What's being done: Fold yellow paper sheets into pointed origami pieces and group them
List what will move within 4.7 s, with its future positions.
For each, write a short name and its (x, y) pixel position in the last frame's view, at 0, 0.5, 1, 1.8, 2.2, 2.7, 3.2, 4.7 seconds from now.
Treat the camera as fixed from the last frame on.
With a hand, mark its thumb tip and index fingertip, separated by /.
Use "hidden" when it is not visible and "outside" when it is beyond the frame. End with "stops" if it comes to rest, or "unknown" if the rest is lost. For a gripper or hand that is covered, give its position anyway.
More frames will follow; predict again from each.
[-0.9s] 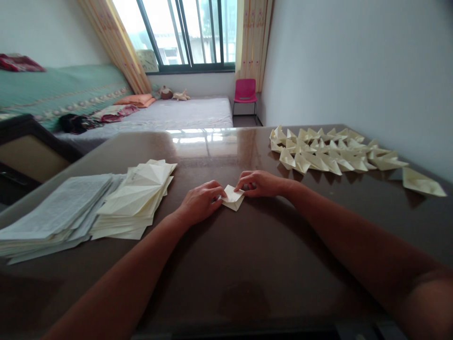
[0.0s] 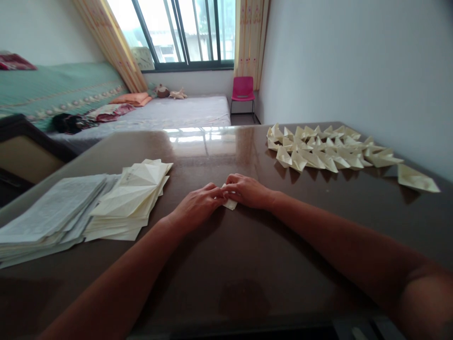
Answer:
yellow origami paper boat: (229, 198) (229, 198) (229, 197) (228, 196) (228, 198) (228, 195) (229, 200) (226, 189)
left hand: (222, 204)/(228, 205) (224, 203)/(225, 205) (223, 202)/(224, 203) (219, 192)/(221, 185) (221, 198)/(225, 195) (214, 203)/(218, 203) (221, 197)/(216, 197) (218, 190)/(219, 192)
right hand: (227, 195)/(221, 194) (233, 197)/(226, 196) (237, 205)/(229, 200) (228, 188)/(231, 184) (229, 191)/(229, 191) (243, 201)/(245, 205) (229, 196)/(234, 192) (234, 187)/(234, 188)

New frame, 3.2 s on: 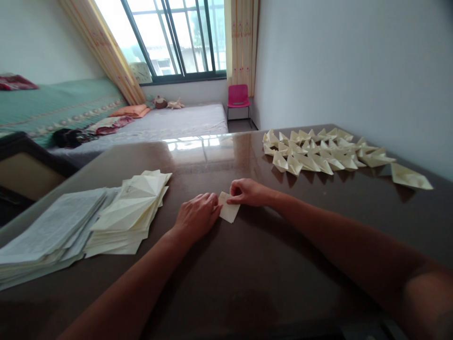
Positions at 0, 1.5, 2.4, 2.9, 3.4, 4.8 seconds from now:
yellow origami paper boat: (229, 207) (226, 196) (225, 196) (225, 197) (221, 195) (221, 197)
left hand: (220, 205)/(215, 205) (217, 198)/(219, 199) (217, 207)/(225, 200) (211, 211)/(217, 209) (209, 203)/(216, 197) (219, 198)/(218, 191)
right hand: (229, 203)/(233, 199) (233, 194)/(233, 195) (235, 205)/(231, 204) (242, 210)/(242, 213) (227, 200)/(222, 193) (222, 198)/(221, 191)

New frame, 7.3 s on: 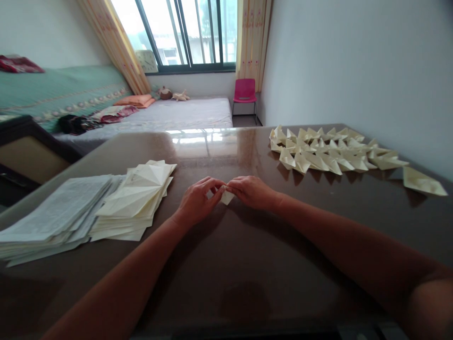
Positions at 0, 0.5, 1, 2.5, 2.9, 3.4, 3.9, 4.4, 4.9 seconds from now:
yellow origami paper boat: (226, 195) (225, 192) (224, 191) (224, 190) (224, 189) (224, 191) (219, 172) (222, 174) (220, 177)
left hand: (223, 191)/(225, 188) (224, 192)/(223, 190) (227, 194)/(225, 190) (221, 192)/(223, 191) (220, 191)/(222, 191) (220, 186)/(222, 190) (204, 171)/(207, 174) (209, 174)/(209, 176) (216, 181)/(207, 184)
right hand: (228, 190)/(231, 196) (227, 193)/(228, 190) (229, 191)/(227, 190) (233, 191)/(230, 190) (228, 190)/(227, 184) (233, 185)/(232, 187) (236, 169)/(239, 171) stops

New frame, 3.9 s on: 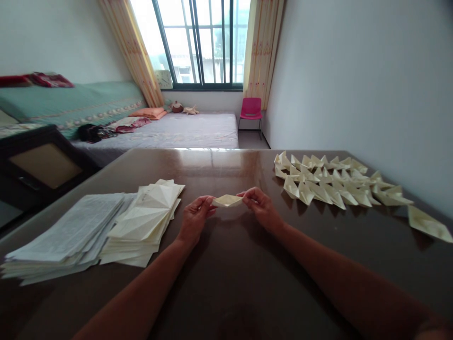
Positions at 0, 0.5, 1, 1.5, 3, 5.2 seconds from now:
yellow origami paper boat: (227, 200) (230, 203) (228, 205) (229, 211) (237, 213) hidden
left hand: (214, 200)/(216, 200) (218, 203)/(217, 203) (223, 210)/(215, 211) (224, 215)/(217, 215) (226, 219)/(231, 219) (141, 221)/(145, 210)
right hand: (244, 200)/(246, 201) (244, 198)/(247, 200) (242, 201)/(244, 202) (230, 218)/(230, 211) (250, 214)/(243, 215) (326, 174)/(324, 171)

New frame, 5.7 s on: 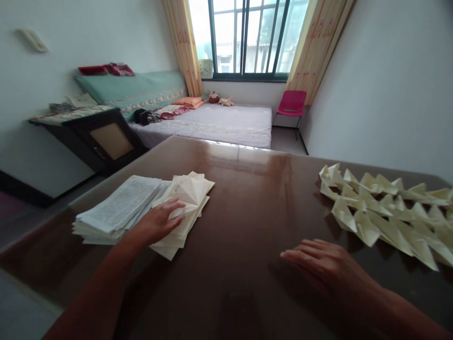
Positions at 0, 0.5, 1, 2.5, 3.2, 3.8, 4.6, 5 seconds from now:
creased yellow paper sheet: (180, 200) (232, 202) (229, 203) (261, 206) (266, 202) stops
left hand: (185, 215)/(184, 207) (247, 228)/(248, 229) (240, 221)/(239, 225) (147, 229)/(168, 216) (250, 201)/(249, 182) (266, 222)/(269, 214) (252, 209)/(257, 208) (256, 216)/(260, 213)
right hand: (297, 265)/(283, 261) (267, 219)/(260, 217) (298, 319)/(269, 286) (285, 219)/(276, 218) (282, 209)/(281, 202) (283, 204)/(278, 194) (282, 210)/(282, 212) (280, 216)/(278, 215)

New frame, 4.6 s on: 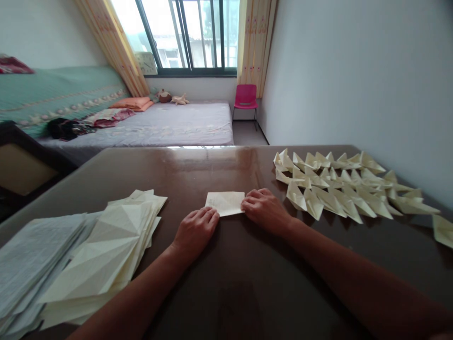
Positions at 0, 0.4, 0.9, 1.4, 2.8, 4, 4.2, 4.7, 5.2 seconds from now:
left hand: (214, 219)/(219, 216) (218, 226)/(224, 221) (214, 221)/(218, 219) (222, 226)/(224, 227) (224, 226)/(229, 219) (223, 226)/(221, 228) (220, 222)/(218, 226) (217, 221)/(219, 205) (214, 221)/(221, 203)
right hand: (245, 211)/(245, 213) (243, 218)/(242, 217) (243, 221)/(242, 223) (244, 216)/(243, 214) (236, 201)/(233, 196) (233, 221)/(234, 213) (225, 219)/(225, 200) (225, 220)/(220, 201) (228, 211)/(224, 206)

